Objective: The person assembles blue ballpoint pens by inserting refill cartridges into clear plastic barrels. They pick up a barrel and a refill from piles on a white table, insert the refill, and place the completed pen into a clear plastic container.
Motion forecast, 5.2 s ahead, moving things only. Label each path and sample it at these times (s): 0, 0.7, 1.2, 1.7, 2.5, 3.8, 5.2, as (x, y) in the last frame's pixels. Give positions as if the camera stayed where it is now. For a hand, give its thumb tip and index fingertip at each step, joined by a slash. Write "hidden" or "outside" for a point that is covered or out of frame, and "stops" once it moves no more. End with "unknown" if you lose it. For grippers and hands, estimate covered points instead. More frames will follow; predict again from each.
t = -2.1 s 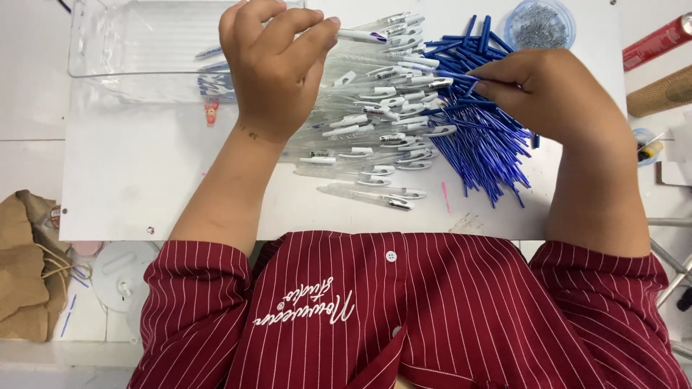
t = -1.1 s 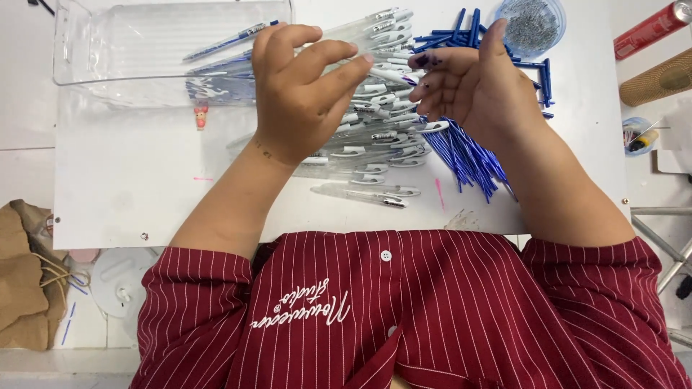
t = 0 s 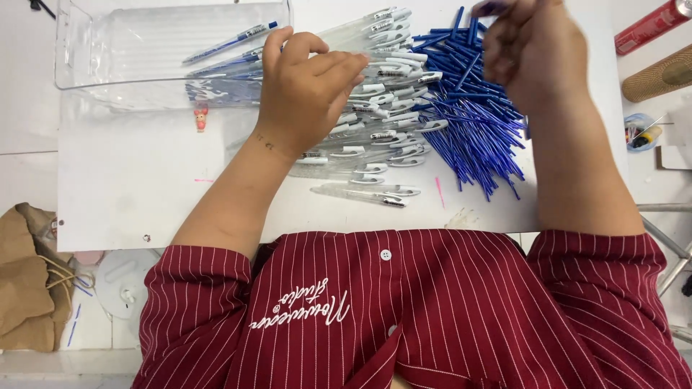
clear pen with white clip: (229, 43) (229, 43) (229, 43) (285, 64) (388, 102) (393, 106) (394, 100)
left hand: (357, 70)/(365, 61) (353, 90)/(355, 81) unknown
right hand: outside/(478, 13) outside outside outside (471, 43)/(463, 18) (432, 47)/(440, 35) (434, 48)/(450, 35)

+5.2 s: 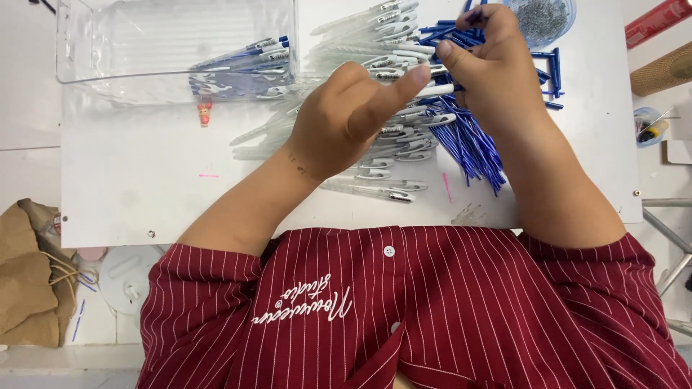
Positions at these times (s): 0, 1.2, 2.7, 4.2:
clear pen with white clip: (402, 95) (392, 81) (357, 36) hidden
left hand: (379, 86)/(415, 81) (397, 74)/(403, 73) (354, 37)/(355, 36) (375, 80)/(368, 69)
right hand: (444, 41)/(461, 28) (488, 15)/outside (466, 34)/(479, 5) outside

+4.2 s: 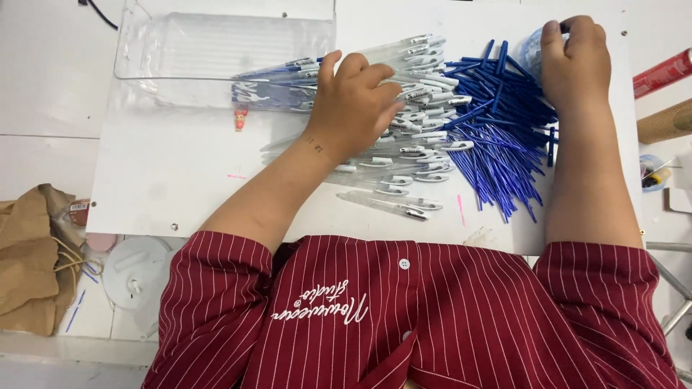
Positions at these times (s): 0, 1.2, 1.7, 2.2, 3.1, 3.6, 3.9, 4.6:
clear pen with white clip: hidden (280, 62) (397, 98) (427, 117) (412, 112) (387, 95) (387, 94) (397, 105)
left hand: (400, 104)/(396, 93) (288, 63)/(271, 68) (401, 95)/(397, 98) (432, 129)/(419, 118) (389, 107)/(394, 120) (394, 102)/(380, 105) (395, 101)/(378, 104) (398, 108)/(388, 107)
right hand: (553, 23)/(560, 30) (609, 4)/(575, 42) (579, 40)/(584, 19) (507, 58)/(535, 27) (493, 52)/(518, 36) (539, 26)/outside (547, 23)/outside (485, 62)/(490, 37)

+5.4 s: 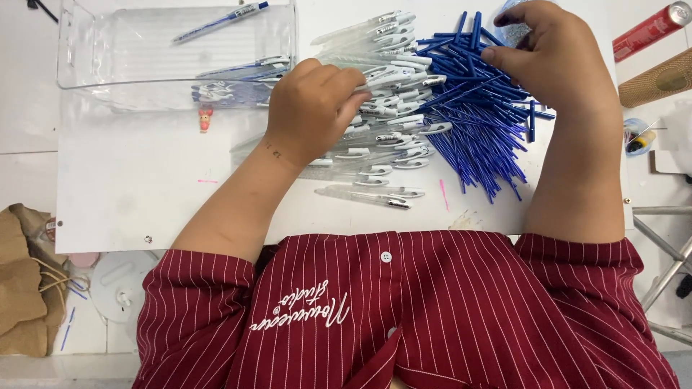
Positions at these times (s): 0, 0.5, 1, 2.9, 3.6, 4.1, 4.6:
clear pen with white clip: (221, 23) (221, 23) (221, 23) (221, 23) (223, 43) (279, 55) (364, 75)
left hand: (365, 92)/(357, 88) (365, 89)/(365, 92) (349, 104)/(364, 98) (208, 12)/outside (219, 56)/(219, 48) (200, 5)/(199, 1) (346, 82)/(345, 81)
right hand: (485, 55)/(496, 27) (473, 45)/(492, 12) (437, 122)/(421, 82) (521, 13)/outside (484, 32)/outside (488, 14)/outside (446, 65)/(473, 43)

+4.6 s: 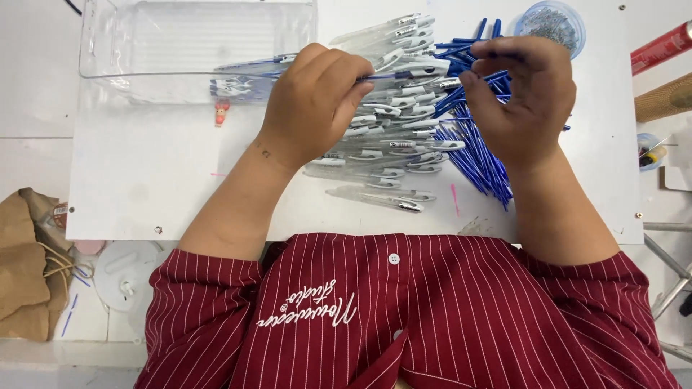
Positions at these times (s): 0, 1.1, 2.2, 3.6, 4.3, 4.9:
clear pen with white clip: (387, 75) (390, 81) (389, 90) (396, 87) (390, 78) (359, 41)
thin blue ink refill: (378, 76) (386, 81) (388, 90) (393, 88) (391, 78) (430, 20)
left hand: (366, 81)/(365, 80) (369, 82)/(361, 92) (370, 87)/(370, 99) (386, 93)/(368, 104) (377, 84)/(364, 95) (338, 54)/(330, 59)
right hand: (467, 69)/(497, 47) (464, 82)/(496, 75) (462, 82)/(474, 71) (468, 69)/(487, 62) (485, 54)/(507, 50) (517, 60)/(516, 48)

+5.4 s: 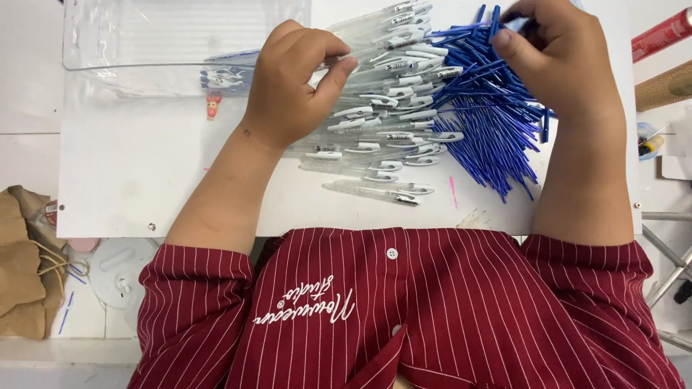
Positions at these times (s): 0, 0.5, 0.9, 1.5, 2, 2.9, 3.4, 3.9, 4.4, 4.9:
clear pen with white clip: (365, 48) (366, 47) (365, 34) (374, 51) (409, 79) hidden hidden hidden hidden hidden
assembled blue pen: hidden hidden hidden hidden hidden hidden hidden (251, 16) (357, 40) (365, 56)
assembled blue pen: hidden hidden hidden hidden hidden hidden hidden (257, 18) (362, 44) (437, 55)
left hand: (351, 57)/(343, 61) (352, 55)/(343, 60) (342, 47)/(340, 48) (368, 69)/(354, 84) (403, 98)/(399, 115) (281, 5)/(252, 45) (289, 28)/(234, 78) (255, 25)/(226, 40) (347, 53)/(351, 46) (367, 69)/(371, 59)
right hand: (497, 38)/(500, 21) (507, 39)/(500, 35) (513, 40)/(502, 40) (486, 67)/(476, 61) (402, 114)/(410, 101) outside/(589, 23) outside/(601, 35) outside/(563, 29) (458, 58)/(456, 32) (494, 36)/(485, 31)

